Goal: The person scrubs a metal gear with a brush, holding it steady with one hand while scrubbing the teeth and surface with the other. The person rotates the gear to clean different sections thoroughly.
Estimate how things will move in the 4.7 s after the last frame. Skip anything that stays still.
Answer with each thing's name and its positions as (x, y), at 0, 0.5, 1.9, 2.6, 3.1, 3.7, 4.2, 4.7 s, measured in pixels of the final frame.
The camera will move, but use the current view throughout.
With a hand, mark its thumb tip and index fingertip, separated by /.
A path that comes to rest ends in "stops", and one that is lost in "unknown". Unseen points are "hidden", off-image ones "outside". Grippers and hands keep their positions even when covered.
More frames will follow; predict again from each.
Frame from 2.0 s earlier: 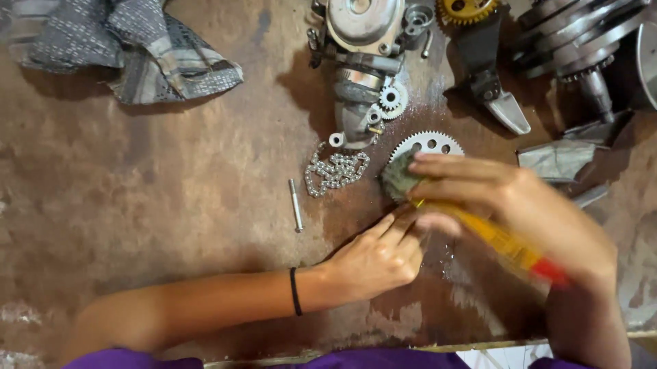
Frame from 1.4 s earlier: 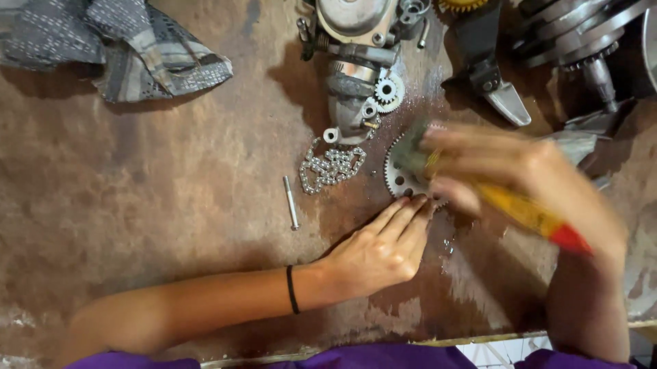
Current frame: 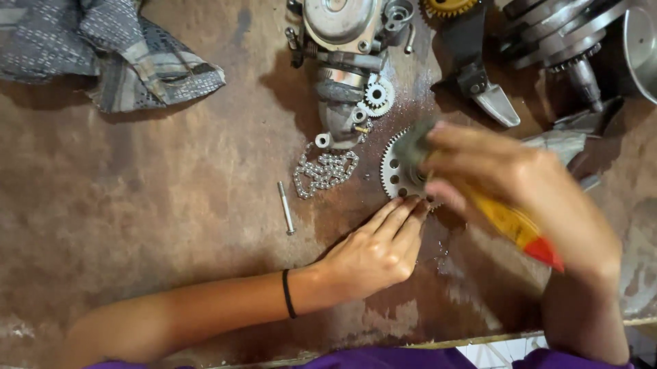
yellow brush with red tip: (476, 201) (477, 187) (488, 187) (485, 205) (494, 183) (488, 202) (492, 192) (507, 189)
left hand: (396, 252)/(408, 219) (397, 250)/(412, 217) (400, 250)/(412, 217) (403, 252)/(414, 221) (404, 250)/(415, 215) (403, 249)/(412, 218) (407, 249)/(414, 224) (415, 248)/(412, 222)
right hand: (433, 185)/(425, 162) (428, 184)/(425, 166) (441, 198)/(432, 180) (443, 179)/(443, 161) (442, 185)/(436, 163) (446, 179)/(445, 158) (442, 201)/(431, 185) (445, 212)/(434, 203)

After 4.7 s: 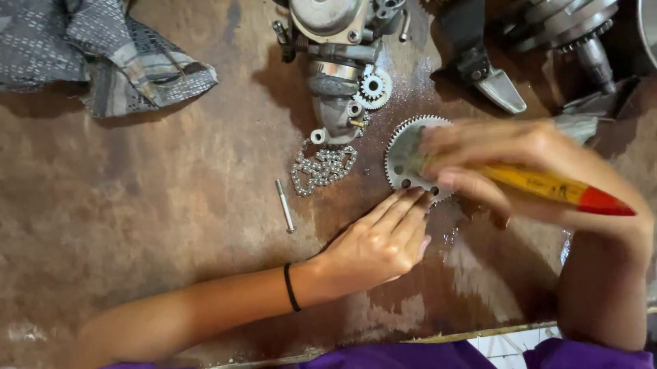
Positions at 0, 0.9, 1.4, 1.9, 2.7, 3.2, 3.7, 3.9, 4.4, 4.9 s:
yellow brush with red tip: (511, 177) (508, 166) (503, 181) (494, 214) (494, 221) (493, 192) (502, 169) (502, 188) (491, 215) (485, 213)
right hand: (446, 204)/(436, 194) (451, 167)/(442, 154) (447, 185)/(440, 163) (441, 188)/(431, 173) (435, 185)/(426, 177) (442, 182)/(435, 168) (440, 183)/(432, 168) (447, 184)/(437, 163) (436, 191)/(424, 174) (436, 193)/(427, 181)

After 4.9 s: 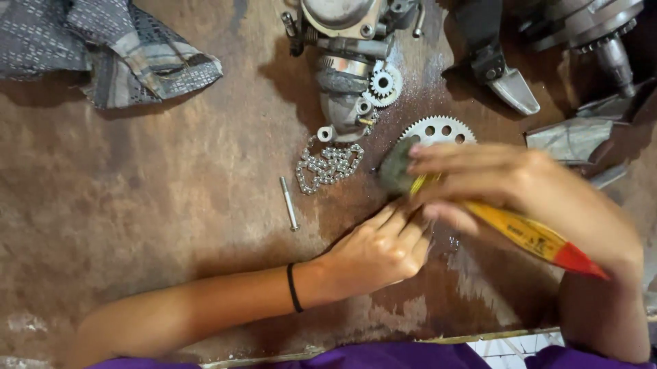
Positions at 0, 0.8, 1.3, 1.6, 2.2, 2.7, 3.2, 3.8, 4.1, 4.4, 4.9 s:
yellow brush with red tip: (491, 214) (495, 203) (510, 171) (518, 169) (505, 181) (506, 172) (517, 200) (507, 206) (508, 210) (499, 215) (506, 214)
right hand: (440, 193)/(431, 180) (451, 180)/(441, 165) (445, 176)/(442, 160) (454, 160)/(453, 148) (455, 166)/(451, 150) (445, 175)/(441, 155) (447, 179)/(442, 156) (444, 191)/(438, 176) (447, 188)/(441, 171) (443, 192)/(434, 176) (449, 190)/(441, 170)

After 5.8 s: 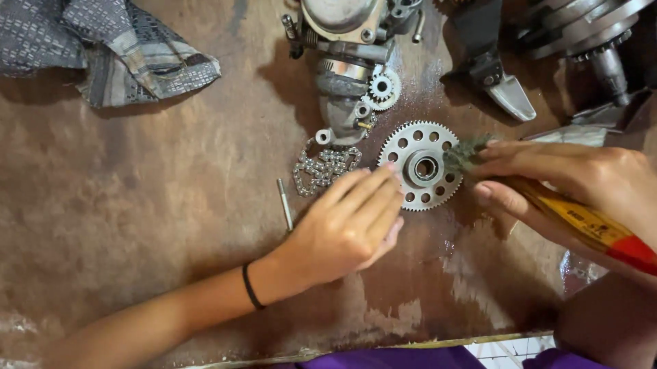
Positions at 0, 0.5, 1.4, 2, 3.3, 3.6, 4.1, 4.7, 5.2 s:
yellow brush with red tip: (552, 205) (517, 218) (518, 212) (489, 194) (483, 184) (492, 166) (493, 180) (480, 179) (493, 182)
large silver gear with holes: (421, 166) (423, 161) (427, 164) (429, 165) (425, 154) stops
right hand: (482, 196)/(480, 170) (464, 203)/(458, 176) (457, 205)/(454, 176) (443, 177)/(443, 156) (434, 184)/(427, 156) (447, 169)/(440, 145) (444, 178)/(430, 163) (438, 176)/(431, 156) (442, 175)/(434, 160)

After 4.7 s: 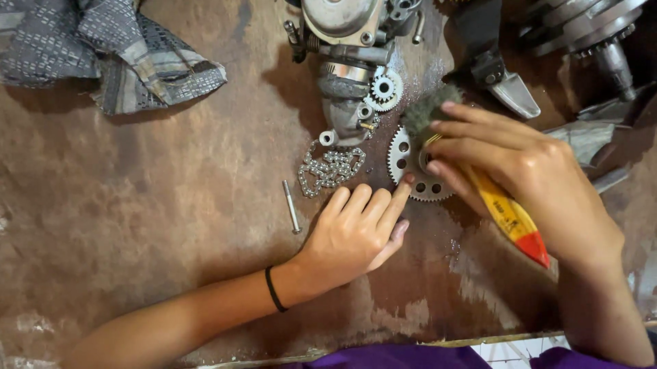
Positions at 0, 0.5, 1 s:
yellow brush with red tip: (479, 181) (493, 185) (508, 192)
right hand: (438, 179)/(431, 159) (442, 177)/(435, 163) (455, 188)/(447, 171)

